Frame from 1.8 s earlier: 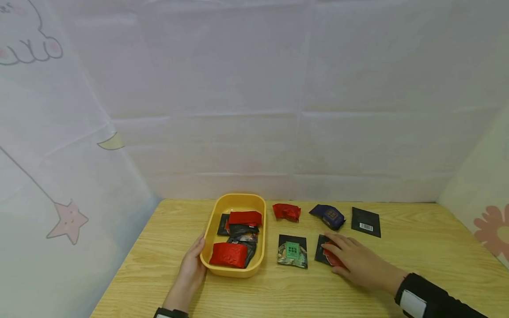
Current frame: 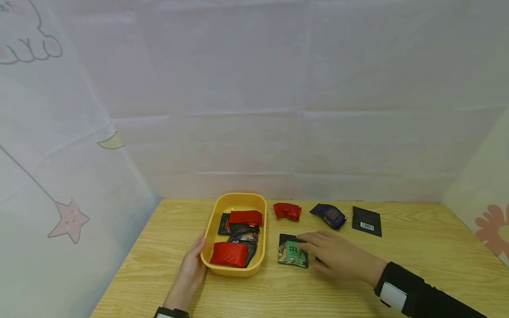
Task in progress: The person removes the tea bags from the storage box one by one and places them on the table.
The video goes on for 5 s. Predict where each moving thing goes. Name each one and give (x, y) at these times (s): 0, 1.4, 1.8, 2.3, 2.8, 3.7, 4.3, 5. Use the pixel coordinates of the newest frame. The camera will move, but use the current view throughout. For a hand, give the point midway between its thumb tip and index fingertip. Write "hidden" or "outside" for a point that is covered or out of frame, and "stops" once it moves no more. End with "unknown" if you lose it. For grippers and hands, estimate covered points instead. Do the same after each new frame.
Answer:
large red tea packet: (229, 254) (229, 254) (229, 254) (221, 257) (222, 258) (223, 248) (228, 242) (250, 240)
right hand: (307, 258) (231, 250) (224, 255) (225, 260) (228, 259) (227, 249) (232, 245) (256, 245)

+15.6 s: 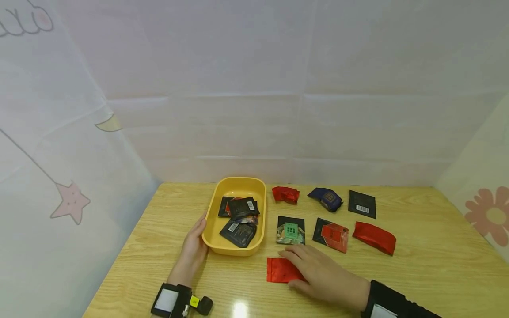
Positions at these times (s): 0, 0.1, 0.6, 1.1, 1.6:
right hand: (287, 270) (287, 269) (275, 254) (260, 235) (247, 219)

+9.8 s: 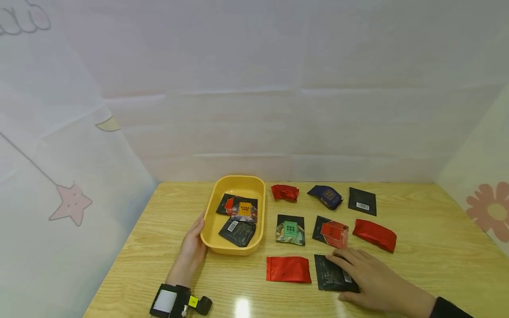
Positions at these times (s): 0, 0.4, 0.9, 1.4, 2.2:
right hand: (337, 278) (334, 275) (306, 261) (280, 233) unknown

